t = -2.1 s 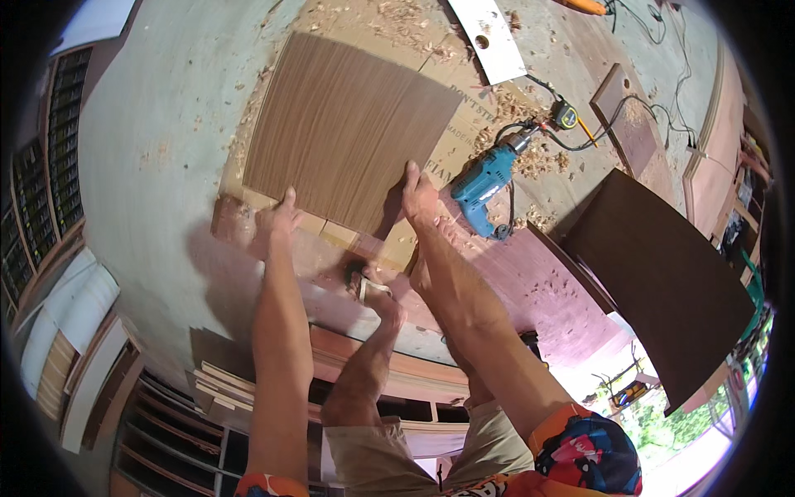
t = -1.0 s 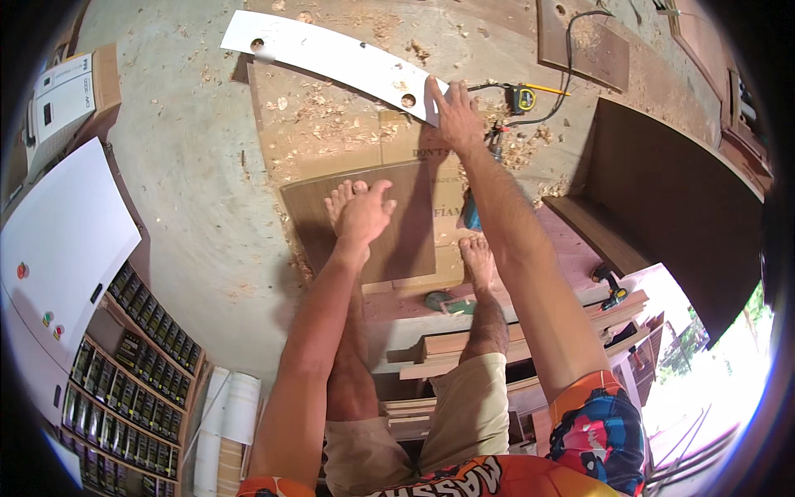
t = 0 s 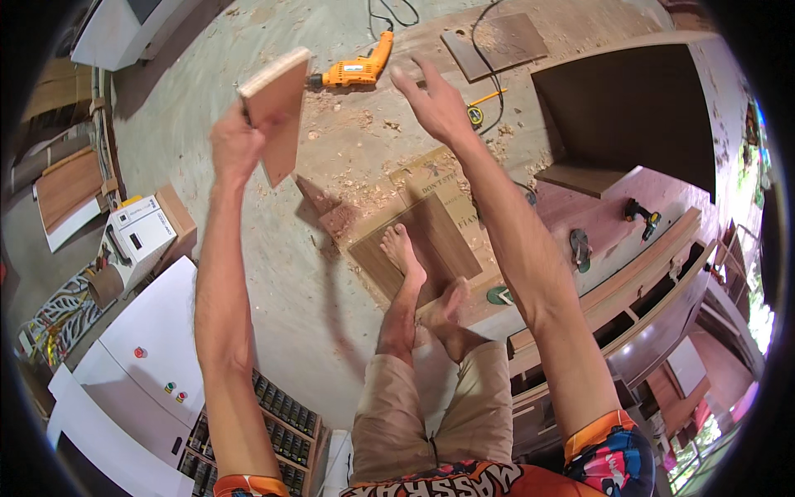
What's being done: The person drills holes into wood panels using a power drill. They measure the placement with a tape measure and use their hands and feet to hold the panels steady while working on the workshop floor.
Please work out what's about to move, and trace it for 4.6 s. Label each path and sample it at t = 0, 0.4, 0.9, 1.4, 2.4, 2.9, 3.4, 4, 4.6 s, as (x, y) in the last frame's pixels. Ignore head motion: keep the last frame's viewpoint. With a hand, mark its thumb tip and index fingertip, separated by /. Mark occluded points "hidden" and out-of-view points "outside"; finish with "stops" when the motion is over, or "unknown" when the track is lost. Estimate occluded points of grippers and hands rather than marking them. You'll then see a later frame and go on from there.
white board with two holes: (280, 114) (353, 213) (486, 286) (458, 252) (454, 256) (456, 253) (458, 258) stops
left hand: (279, 117)/(264, 102) (333, 239)/(321, 186) (395, 197)/(386, 186) (419, 208)/(415, 196) (420, 210)/(417, 194) (419, 203)/(422, 184) (403, 217)/(434, 197) (407, 215)/(435, 197) (398, 216)/(429, 191)
right hand: (385, 79)/(413, 61) (434, 275)/(445, 204) (477, 317)/(499, 283) (446, 272)/(472, 251) (437, 277)/(470, 258) (441, 274)/(471, 251) (445, 275)/(474, 253) (458, 290)/(482, 274) (456, 290)/(482, 273)

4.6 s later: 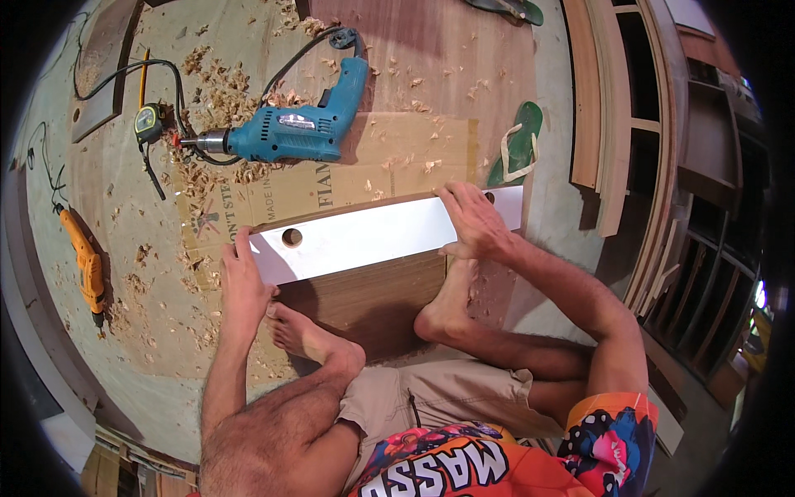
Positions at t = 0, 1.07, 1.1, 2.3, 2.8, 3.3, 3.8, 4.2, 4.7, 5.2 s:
white board with two holes: (391, 230) (375, 232) stops
left hand: (271, 292)/(245, 229) (275, 289)/(234, 218) (275, 289)/(230, 218) (271, 268)/(251, 228) (259, 271)/(243, 230) (254, 271)/(241, 233) (265, 267)/(246, 230) (261, 266)/(247, 228) (259, 267)/(244, 227) (265, 266)/(249, 228)
right hand: (447, 249)/(442, 192) (455, 245)/(445, 187) (455, 245)/(444, 188) (462, 243)/(448, 186) (453, 247)/(443, 186) (449, 250)/(441, 188) (442, 224)/(443, 186) (444, 208)/(440, 188) (441, 208)/(441, 186) (450, 205)/(446, 190)

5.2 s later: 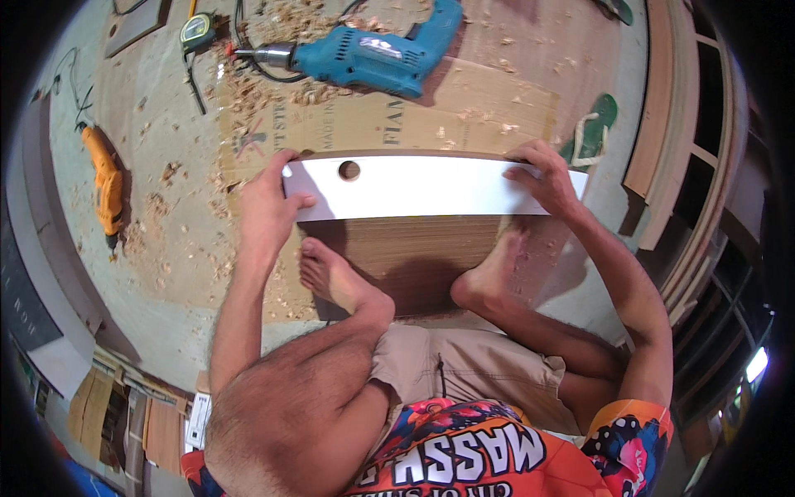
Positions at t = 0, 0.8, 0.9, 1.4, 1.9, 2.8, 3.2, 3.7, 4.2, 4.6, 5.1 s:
white board with two holes: (435, 185) (379, 195) (376, 192) (405, 174) (428, 166) (440, 158) (445, 152) (456, 146) (420, 134) (450, 104) (450, 104)
blue corded power drill: (370, 60) (370, 60) (370, 60) (370, 60) (370, 60) (370, 60) (370, 60) (370, 60) (356, 57) (418, 187) (406, 241)
left hand: (305, 200)/(293, 157) (318, 195)/(276, 160) (318, 195)/(282, 160) (310, 185)/(300, 165) (309, 184)/(314, 171) (313, 174)/(311, 173) (330, 179)/(325, 177) (331, 174)/(329, 175) (333, 182)/(336, 151) (374, 173)/(410, 195) (394, 198)/(413, 212)
right hand: (512, 175)/(511, 159) (409, 177)/(411, 150) (407, 178)/(412, 150) (404, 185)/(405, 163) (403, 169)/(405, 168) (394, 171)/(395, 169) (390, 167)/(391, 166) (403, 171)/(402, 166) (374, 94)/(341, 31) (441, 251)/(430, 136) (392, 294)/(414, 185)

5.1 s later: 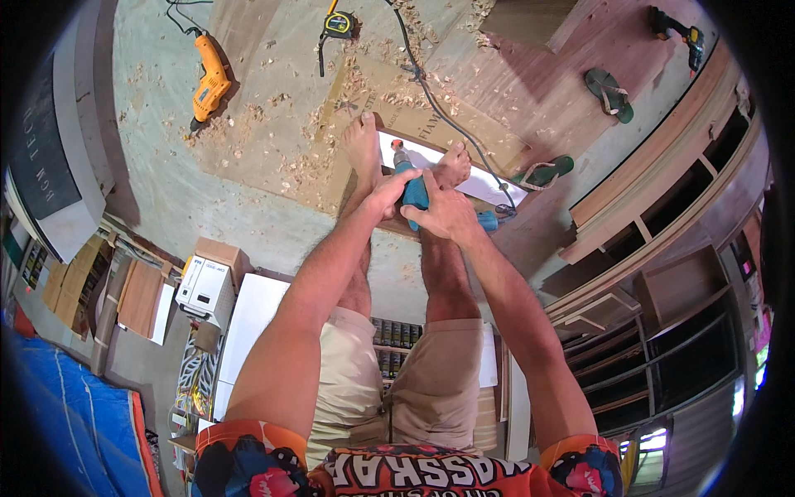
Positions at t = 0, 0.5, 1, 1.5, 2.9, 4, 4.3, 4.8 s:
blue corded power drill: (416, 194) (401, 194) (406, 198) (402, 194) stops
left hand: (416, 170)/(421, 177) (407, 178)/(398, 192) (416, 178)/(418, 187) (416, 174)/(417, 179) (416, 174)/(412, 178) stops
right hand: (407, 213)/(429, 172) (392, 226)/(421, 180) (395, 233)/(429, 183) (412, 224)/(422, 180) (411, 216)/(424, 181) stops

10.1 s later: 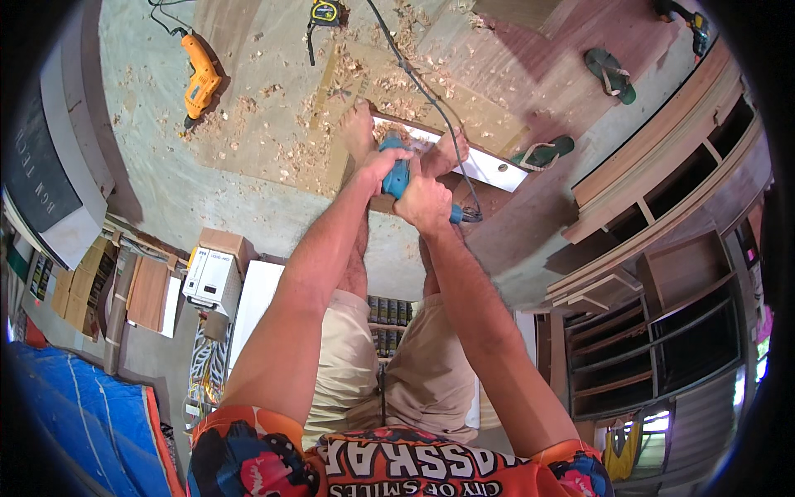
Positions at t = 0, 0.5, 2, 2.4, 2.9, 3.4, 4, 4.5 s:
white board with two holes: (447, 150) (447, 150) (447, 150) (447, 150) (447, 150) (454, 166) (511, 175) (508, 174)
blue corded power drill: (396, 174) (395, 176) (486, 116) (487, 90) (498, 99) (498, 99) (498, 99) (499, 90)
left hand: (405, 158)/(406, 162) (405, 158)/(406, 162) (410, 191)/(418, 161) (428, 168)/(442, 142) (313, 144)/(285, 134) (372, 163)/(360, 139) (418, 153)/(411, 119) (339, 143)/(316, 131)
right hand: (408, 197)/(417, 165) (406, 204)/(415, 169) (465, 127)/(475, 101) (471, 103)/(476, 79) (427, 165)/(438, 130) (474, 196)/(492, 168) (496, 169)/(512, 177) (504, 116)/(511, 93)

